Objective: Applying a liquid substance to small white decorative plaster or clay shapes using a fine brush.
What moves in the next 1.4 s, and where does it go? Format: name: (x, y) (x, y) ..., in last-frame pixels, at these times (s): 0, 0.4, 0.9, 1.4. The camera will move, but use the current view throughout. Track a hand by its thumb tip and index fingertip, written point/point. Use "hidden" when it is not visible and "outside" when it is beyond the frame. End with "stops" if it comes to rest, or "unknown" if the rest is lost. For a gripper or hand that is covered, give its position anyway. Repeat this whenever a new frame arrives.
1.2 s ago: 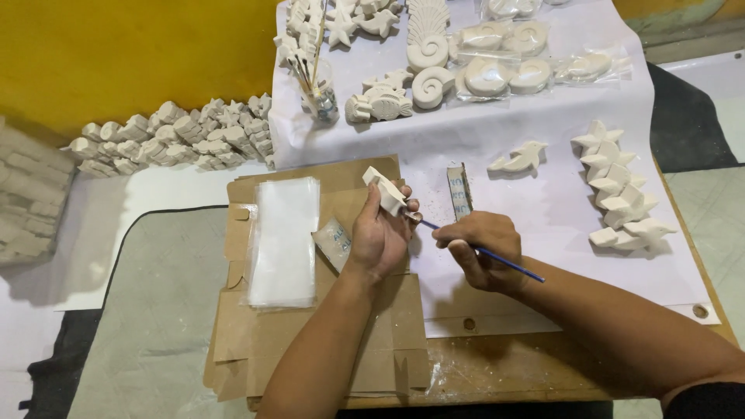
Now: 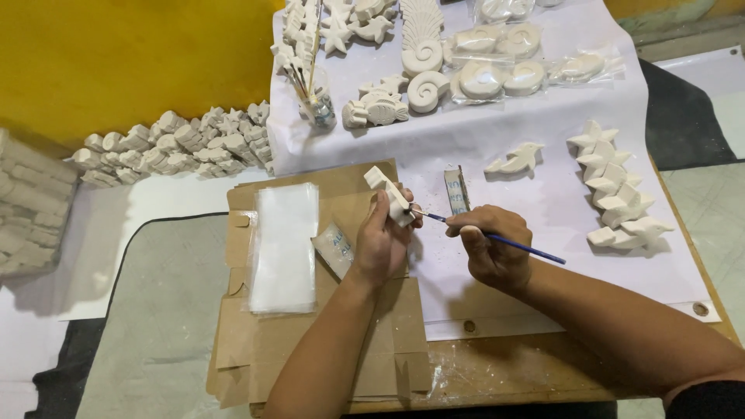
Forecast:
white plaster dolphin: (390, 196) (400, 200) (402, 206) (395, 204)
blue fine paintbrush: (489, 236) (490, 239) (490, 219) (474, 221)
left hand: (380, 191)/(398, 190) (392, 196)/(406, 190) (392, 196)/(417, 193) (381, 193)/(414, 185)
right hand: (468, 228)/(446, 225) (468, 232)/(445, 229) (479, 209)/(456, 206) (463, 217)/(448, 206)

